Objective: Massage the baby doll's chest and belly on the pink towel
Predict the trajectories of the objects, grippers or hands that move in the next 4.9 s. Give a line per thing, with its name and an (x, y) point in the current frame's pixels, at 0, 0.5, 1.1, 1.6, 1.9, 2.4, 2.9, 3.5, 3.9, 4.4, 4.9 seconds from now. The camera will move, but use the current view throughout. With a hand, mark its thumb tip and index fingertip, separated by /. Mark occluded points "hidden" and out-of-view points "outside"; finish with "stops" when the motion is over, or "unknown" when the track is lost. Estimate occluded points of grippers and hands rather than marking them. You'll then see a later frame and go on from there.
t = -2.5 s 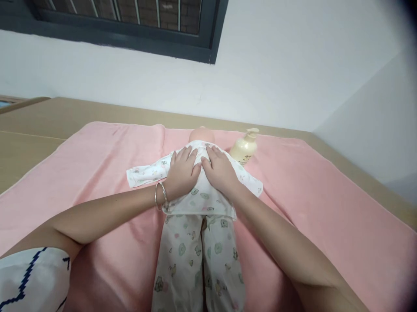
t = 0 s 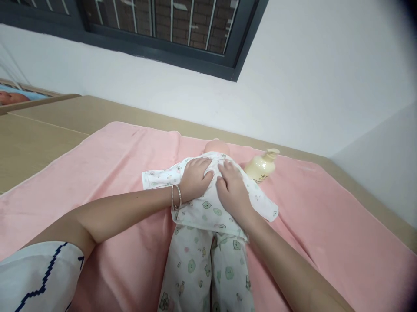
left hand: (211, 170)/(214, 161) (210, 170)/(213, 161) (251, 133)/(265, 145) (247, 161)/(259, 149) (234, 173)/(238, 154) (214, 152)/(220, 146) (212, 171)/(215, 164) (213, 172)/(212, 162) (215, 176)/(219, 169) (213, 170)/(211, 162) (212, 170)/(216, 166)
right hand: (221, 177)/(218, 162) (236, 170)/(236, 150) (259, 164)/(258, 146) (233, 178)/(241, 143) (183, 232)/(187, 185) (219, 178)/(228, 151) (221, 172)/(220, 161) (219, 173)/(222, 162) (221, 174)/(214, 172) (221, 176)/(216, 166) (219, 183)/(211, 170)

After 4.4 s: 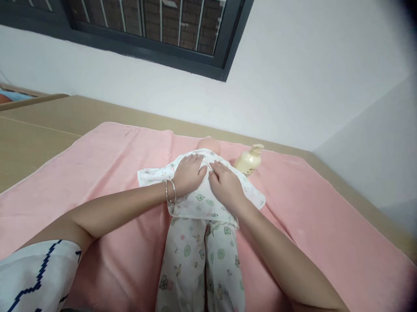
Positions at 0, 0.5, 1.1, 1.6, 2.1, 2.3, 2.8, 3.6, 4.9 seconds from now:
left hand: (205, 166)/(204, 158) (205, 165)/(208, 162) (206, 164)/(208, 162) (209, 172)/(209, 160) (206, 165)/(209, 161) (208, 177)/(211, 166) (207, 169)/(208, 166) (208, 168)/(207, 159) (208, 169)/(209, 163)
right hand: (212, 171)/(208, 162) (211, 177)/(204, 165) (214, 172)/(206, 167) (213, 167)/(212, 158) (214, 171)/(208, 175) (216, 167)/(211, 165) (213, 168)/(208, 169) (212, 172)/(210, 162) (214, 168)/(210, 164)

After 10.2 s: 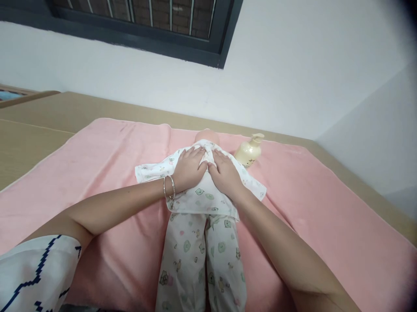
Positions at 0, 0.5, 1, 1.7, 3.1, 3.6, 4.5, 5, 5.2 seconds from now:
left hand: (205, 160)/(206, 149) (205, 163)/(207, 152) (204, 161)/(204, 149) (205, 161)/(205, 150) (213, 161)/(219, 156) (232, 119)/(245, 129) (195, 145)/(209, 142) (200, 159)/(203, 150) (201, 160)/(205, 151)
right hand: (209, 162)/(210, 150) (209, 163)/(209, 151) (224, 155)/(224, 134) (221, 156)/(220, 136) (251, 144)/(254, 122) (250, 146)/(250, 131) (193, 178)/(191, 150) (208, 163)/(213, 153) (205, 164)/(205, 152)

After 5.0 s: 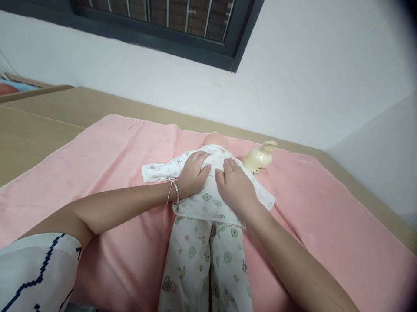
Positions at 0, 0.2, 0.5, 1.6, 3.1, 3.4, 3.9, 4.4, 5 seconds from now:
left hand: (208, 163)/(212, 153) (210, 164)/(214, 154) (209, 160)/(213, 157) (213, 170)/(219, 161) (213, 165)/(216, 160) (212, 162)/(213, 163) (212, 160)/(215, 165) (211, 161)/(218, 165) (215, 168)/(219, 172)
right hand: (217, 168)/(222, 158) (214, 169)/(214, 156) (215, 170)/(218, 158) (219, 166)/(222, 158) (219, 166)/(215, 157) (219, 171)/(213, 162) (220, 171)/(213, 160) (218, 171)/(211, 161) (225, 160)/(216, 153)

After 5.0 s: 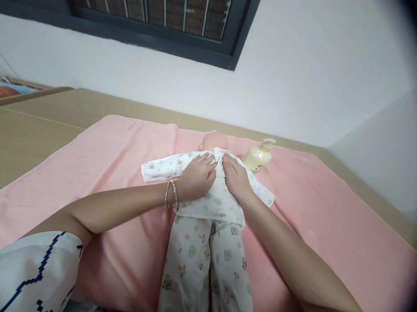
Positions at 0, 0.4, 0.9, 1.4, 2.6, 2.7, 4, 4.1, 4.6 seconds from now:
left hand: (214, 167)/(218, 171) (211, 158)/(214, 157) (209, 157)/(217, 154) (210, 158)/(218, 155) (209, 160)/(209, 152) (211, 165)/(213, 155) (213, 161)/(216, 151) stops
right hand: (224, 159)/(215, 152) (220, 165)/(214, 159) (220, 170)/(211, 156) (220, 172)/(212, 156) (217, 168)/(212, 156) (218, 165)/(212, 156) stops

